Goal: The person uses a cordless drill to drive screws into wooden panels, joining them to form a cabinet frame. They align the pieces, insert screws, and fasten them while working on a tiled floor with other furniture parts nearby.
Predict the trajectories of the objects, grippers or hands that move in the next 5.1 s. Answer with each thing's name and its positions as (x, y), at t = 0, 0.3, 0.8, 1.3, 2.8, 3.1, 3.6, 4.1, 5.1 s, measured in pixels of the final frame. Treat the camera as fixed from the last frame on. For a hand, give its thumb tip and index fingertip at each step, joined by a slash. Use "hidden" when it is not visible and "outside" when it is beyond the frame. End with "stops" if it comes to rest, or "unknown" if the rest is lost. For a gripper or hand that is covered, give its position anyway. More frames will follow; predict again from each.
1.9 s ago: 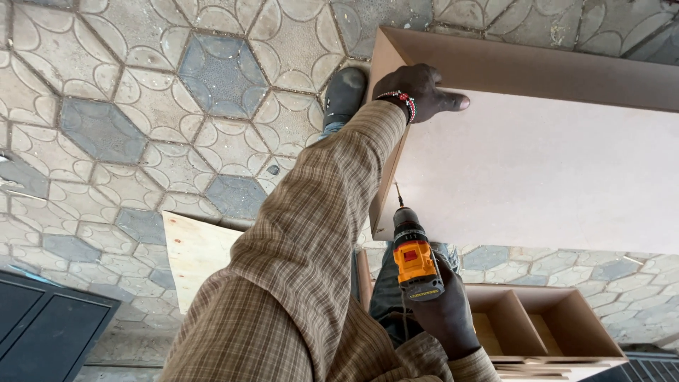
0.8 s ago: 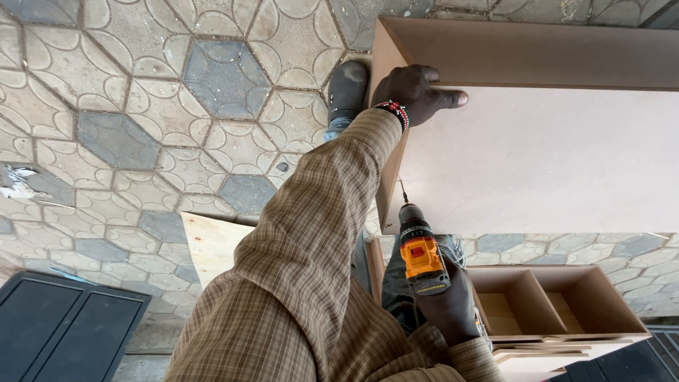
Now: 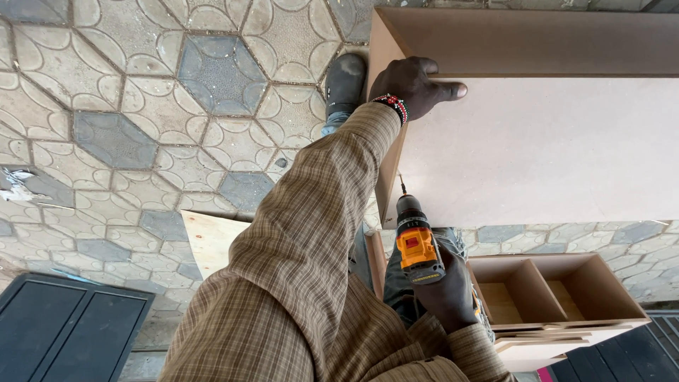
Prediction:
orange and black cordless drill: (417, 244) (417, 241) (417, 237) (411, 235) (415, 217) (440, 231) (494, 241) (501, 245) (482, 201)
left hand: (466, 87)/(434, 67) (465, 86)/(434, 68) (463, 85)/(432, 67) (459, 88)/(429, 77) (435, 227)/(463, 210) (405, 172)/(380, 130) (441, 143)/(431, 104) (449, 153)/(449, 128) (438, 122)/(446, 110)
right hand: (412, 264)/(415, 253) (413, 263)/(417, 254) (409, 258)/(417, 250) (407, 255)/(412, 248) (418, 243)/(425, 234) (437, 252)/(438, 240) (450, 247)/(455, 228) (458, 248)/(458, 228) (445, 216)/(456, 201)

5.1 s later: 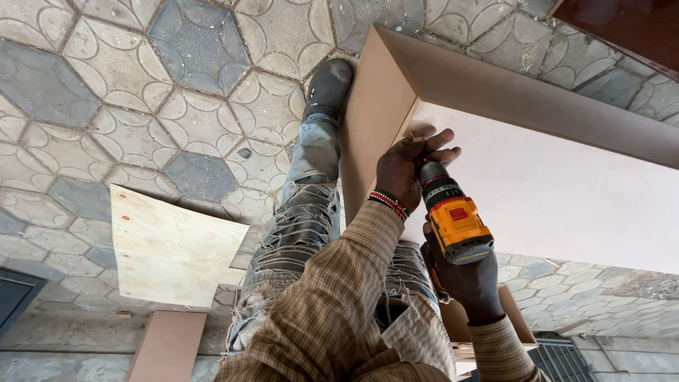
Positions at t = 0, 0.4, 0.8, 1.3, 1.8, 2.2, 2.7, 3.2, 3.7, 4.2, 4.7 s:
orange and black cordless drill: (454, 218) (456, 208) (456, 209) (450, 208) (445, 203) (437, 202) (428, 201) (430, 199) (425, 198) (422, 198) (417, 191)
small metal screw: hidden hidden hidden hidden hidden (415, 131) (416, 122) (424, 122) (425, 121) (422, 122) (422, 116)
left hand: (423, 140)/(432, 131) (423, 125)/(428, 126) (423, 131)/(432, 119) (425, 128)/(430, 121) (434, 136)/(418, 133) (470, 109)/(427, 91) (482, 109)/(424, 83) (482, 110)/(426, 112) (480, 109)/(424, 108) (479, 109)/(424, 101) (480, 107)/(422, 107)
right hand: (419, 227)/(429, 215) (434, 228)/(440, 210) (441, 236)/(439, 216) (436, 235)/(434, 213) (431, 229)/(433, 210) (426, 220)/(434, 211) (425, 227)/(435, 202) (424, 225)/(435, 204) (418, 225)/(427, 208) (412, 223)/(422, 207) (411, 218)/(419, 203)

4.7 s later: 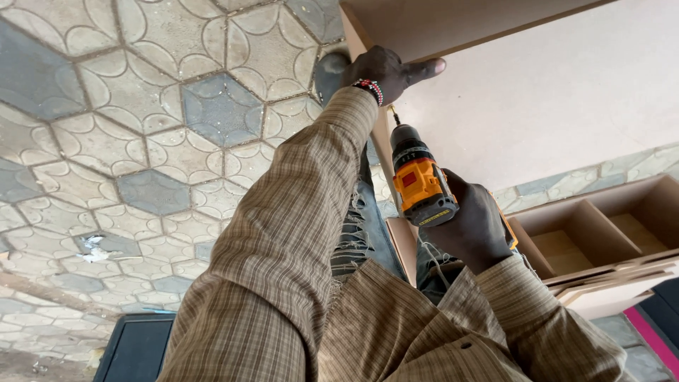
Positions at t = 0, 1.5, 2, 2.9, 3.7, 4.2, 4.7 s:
orange and black cordless drill: (420, 180) (422, 167) (416, 156) (427, 171) (507, 221) (531, 242) (537, 284)
left hand: (449, 67)/(398, 91) (381, 110)/(360, 82) (434, 144)/(451, 168) (397, 152)/(408, 145) (411, 108)/(358, 64) (392, 225)/(369, 203) (447, 246)/(435, 231)
right hand: (422, 210)/(428, 189) (428, 195)/(433, 173) (434, 182)/(442, 169) (437, 187)/(444, 170) (482, 237)/(491, 232) (515, 265)/(524, 254) (539, 299)/(539, 286)

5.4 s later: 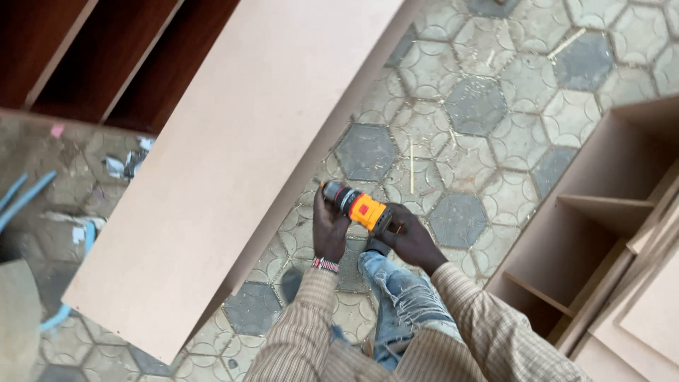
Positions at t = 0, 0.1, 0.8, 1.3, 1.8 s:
orange and black cordless drill: (362, 208) (403, 185) outside outside outside
left hand: (352, 217)/(326, 182) (392, 191)/(365, 153) outside outside outside
right hand: (369, 232)/(371, 210) (405, 215)/(410, 185) outside outside outside

